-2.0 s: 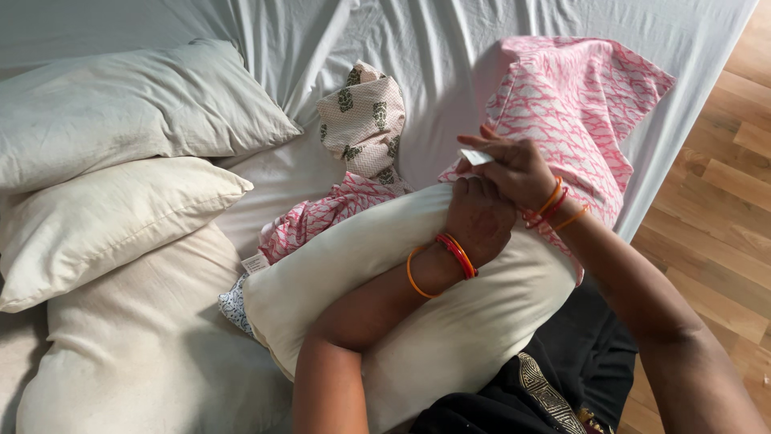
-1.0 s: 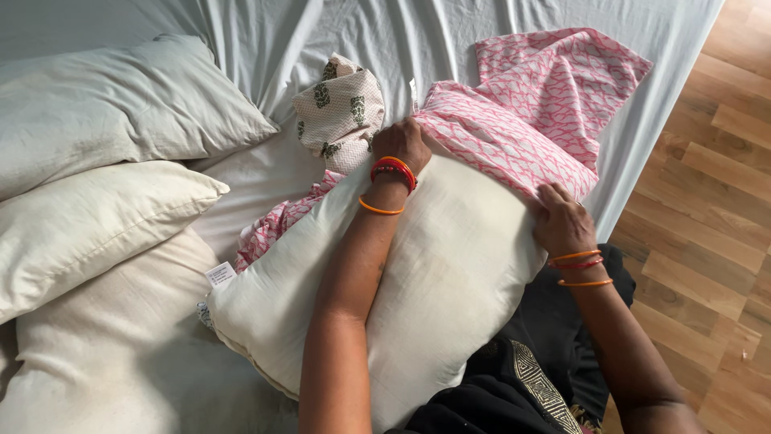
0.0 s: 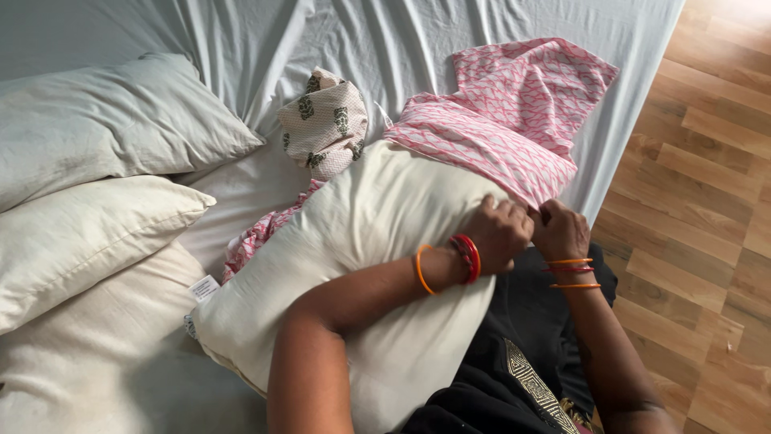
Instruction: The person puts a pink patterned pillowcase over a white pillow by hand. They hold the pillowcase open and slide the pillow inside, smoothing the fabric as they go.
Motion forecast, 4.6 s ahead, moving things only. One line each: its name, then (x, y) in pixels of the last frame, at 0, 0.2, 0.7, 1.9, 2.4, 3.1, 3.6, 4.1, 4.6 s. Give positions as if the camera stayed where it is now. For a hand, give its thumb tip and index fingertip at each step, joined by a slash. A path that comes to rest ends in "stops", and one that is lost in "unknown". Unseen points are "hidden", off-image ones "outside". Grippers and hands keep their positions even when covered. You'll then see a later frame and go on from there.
white pillow: (379, 253) (377, 246) (378, 243) (386, 263) (401, 293) (396, 292) (397, 283) (389, 262) (398, 278)
pink patterned pillowcase: (506, 121) (505, 121) (508, 117) (506, 120) (514, 115) (517, 109) (507, 116) (498, 111) (499, 125)
left hand: (508, 254)/(519, 219) (511, 224)/(511, 194) (513, 222)/(514, 205) (410, 140)/(381, 150) (464, 188)/(431, 170) (472, 196)/(452, 190) (432, 170)/(425, 157) (387, 137)/(380, 138) (428, 169)/(404, 152)
right hand: (534, 209)/(543, 216) (536, 212)/(537, 221) (518, 224)/(519, 234) (488, 211)/(498, 179) (474, 160)/(475, 115) (439, 153)/(427, 147) (429, 152)/(417, 146) (479, 188)/(483, 164) (518, 226)/(547, 192)

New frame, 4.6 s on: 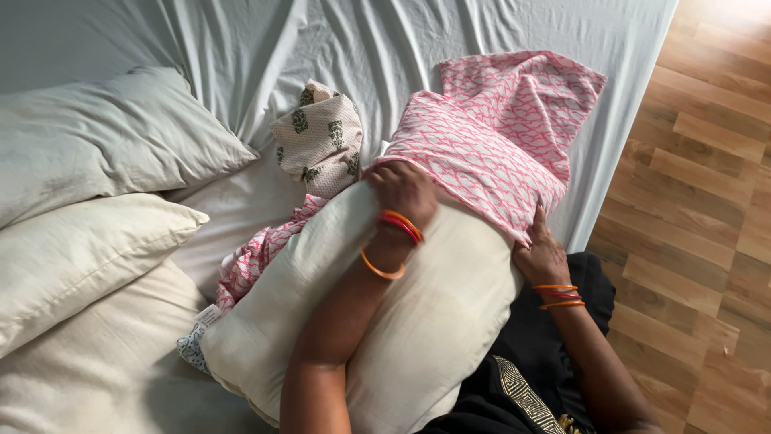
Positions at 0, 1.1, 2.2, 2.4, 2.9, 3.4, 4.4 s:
white pillow: (398, 295) (387, 288) (413, 269) (434, 247) (434, 286) (436, 284) (429, 258)
pink patterned pillowcase: (496, 139) (503, 124) (504, 107) (499, 79) (515, 109) (517, 116) (494, 108)
left hand: (426, 184)/(401, 167) (516, 207)/(514, 192) (397, 141)/(377, 140) (426, 128)/(404, 124) (464, 185)/(451, 162) (459, 182)/(446, 165) (381, 146)/(377, 139)
right hand: (517, 239)/(545, 203) (530, 213)/(531, 193) (584, 180)/(571, 158) (578, 154)/(571, 135) (464, 157)/(452, 122) (465, 163)/(456, 151) (507, 190)/(530, 168)

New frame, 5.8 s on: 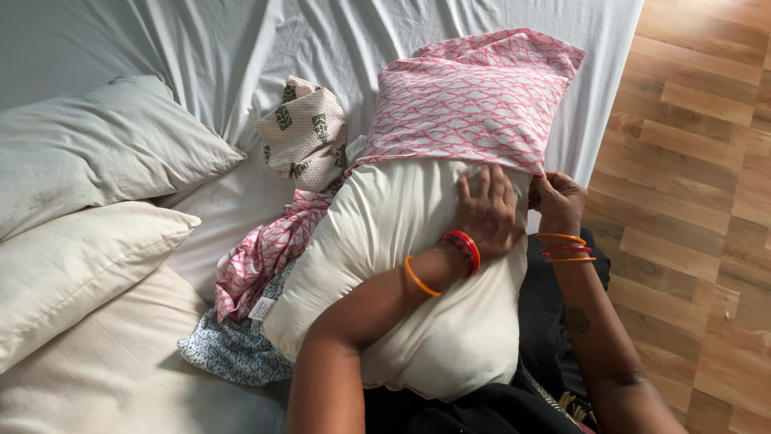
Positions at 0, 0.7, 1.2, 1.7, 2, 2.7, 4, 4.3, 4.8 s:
white pillow: (416, 247) (415, 248) (403, 252) (413, 252) (430, 255) (429, 258) (437, 291) stops
pink patterned pillowcase: (472, 102) (468, 106) (458, 105) (468, 114) (469, 106) (474, 108) (470, 112) (477, 114) (469, 118)
left hand: (516, 228)/(502, 174) (487, 199)/(485, 192) (490, 200)/(490, 189) (495, 218)/(492, 210) (457, 179)/(451, 172) (410, 160)/(392, 164) (439, 201)/(434, 197) (442, 206)/(438, 198) (452, 206)/(443, 207)
right hand: (540, 172)/(534, 178) (525, 190)/(522, 192) (509, 185)/(509, 153) (470, 167)/(468, 150) (464, 167)/(460, 151) (460, 178)/(467, 148) (401, 161)/(398, 120) (412, 145)/(410, 135) (405, 165)/(401, 169)

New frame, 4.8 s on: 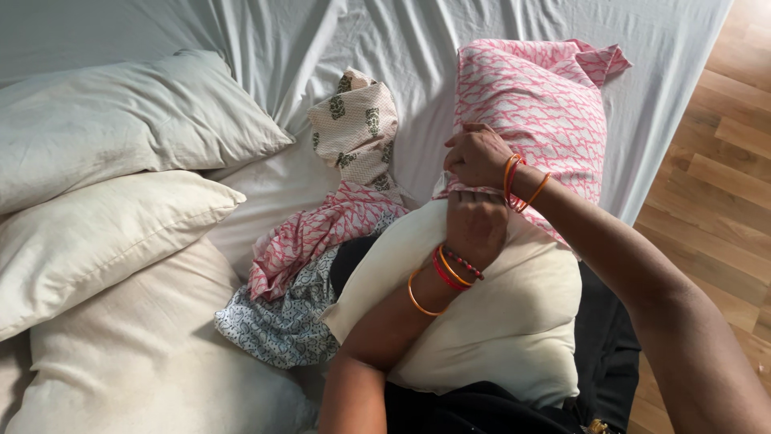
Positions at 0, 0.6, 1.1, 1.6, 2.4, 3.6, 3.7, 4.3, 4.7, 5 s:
white pillow: (476, 295) (465, 271) (465, 265) (489, 272) (466, 250) (480, 274) (480, 267) (523, 295) (529, 315) (519, 306)
pink patterned pillowcase: (534, 127) (509, 123) (508, 123) (576, 115) (544, 117) (540, 131) (539, 130) (555, 137) (552, 149) (544, 142)
left hand: (505, 213)/(496, 213) (412, 162)/(412, 160) (434, 172)/(418, 166) (425, 155)/(423, 156) (558, 239)/(566, 188) (478, 183)/(468, 172) (425, 166)/(394, 159) (492, 221)/(469, 185) (512, 235)/(507, 215) (490, 214)/(480, 210)
right hand: (455, 166)/(450, 170) (499, 195)/(497, 170) (556, 232)/(565, 217) (634, 200)/(628, 203) (617, 182)/(607, 178) (525, 219)/(543, 187) (521, 217)/(538, 188) (504, 181)/(496, 157) (467, 201)/(455, 194) (456, 206)/(444, 200)

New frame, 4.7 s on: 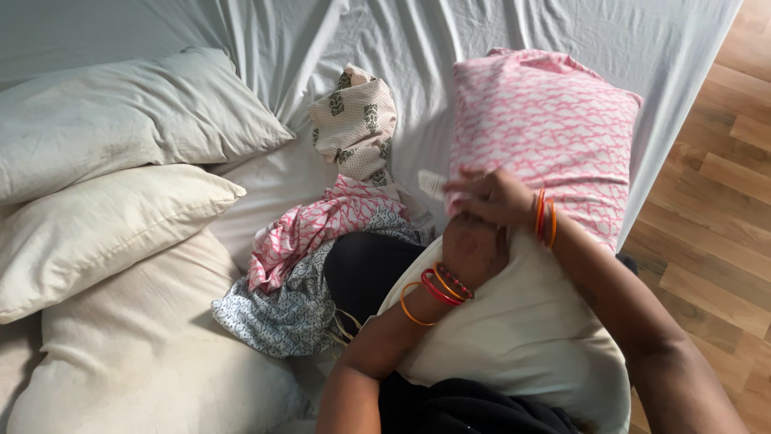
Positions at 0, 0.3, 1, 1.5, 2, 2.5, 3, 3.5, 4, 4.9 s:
white pillow: (518, 307) (510, 299) (502, 270) (511, 267) (503, 250) (493, 254) (490, 266) (488, 275) (495, 275) (547, 315)
pink patterned pillowcase: (545, 145) (536, 137) (531, 132) (543, 122) (540, 100) (541, 112) (539, 127) (547, 138) (544, 138) (577, 142)
left hand: (503, 229)/(499, 209) (482, 209)/(473, 204) (420, 161)/(421, 162) (413, 160)/(415, 158) (506, 169)/(485, 132) (580, 271)/(593, 224) (579, 287)/(587, 245) (568, 265)/(583, 238) (469, 188)/(448, 163) (525, 253)/(524, 224)
right hand: (461, 195)/(449, 189) (449, 201)/(438, 195) (559, 215)/(585, 189) (617, 203)/(609, 208) (593, 192)/(592, 190) (616, 204)/(605, 216) (602, 218)/(612, 224) (598, 256)/(596, 257) (581, 249)/(587, 257) (508, 195)/(499, 187)

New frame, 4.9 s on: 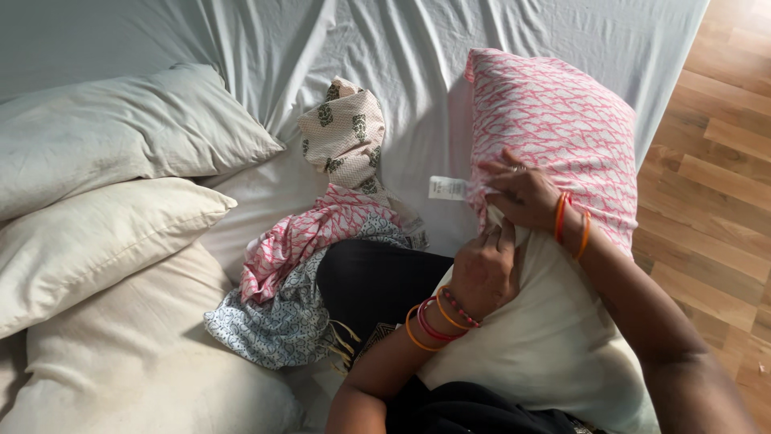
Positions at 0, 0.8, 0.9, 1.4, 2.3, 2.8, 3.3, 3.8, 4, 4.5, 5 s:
white pillow: (536, 313) (516, 298) (512, 299) (518, 312) (455, 213) (436, 200) (428, 193) (413, 200) (405, 194) (396, 206) (409, 199)
pink patterned pillowcase: (554, 145) (535, 156) (531, 157) (529, 160) (515, 96) (512, 98) (511, 100) (515, 105) (520, 102) (506, 105) (505, 101)
left hand: (511, 253)/(508, 225) (447, 204)/(434, 202) (433, 206)/(424, 203) (440, 256)/(436, 255) (390, 180)/(383, 159) (534, 284)/(534, 230) (486, 253)/(492, 221) (502, 236)/(522, 191) (494, 215)/(510, 187) (459, 200)/(443, 167) (425, 275)/(430, 208)
right hand: (492, 198)/(483, 191) (496, 229)/(502, 206) (493, 231)/(509, 199) (510, 244)/(513, 203) (516, 193)/(550, 159) (546, 215)/(540, 203) (530, 212)/(520, 214) (520, 219)/(520, 235) (510, 234)/(522, 248) (509, 235)/(518, 216) (492, 200)/(484, 204)

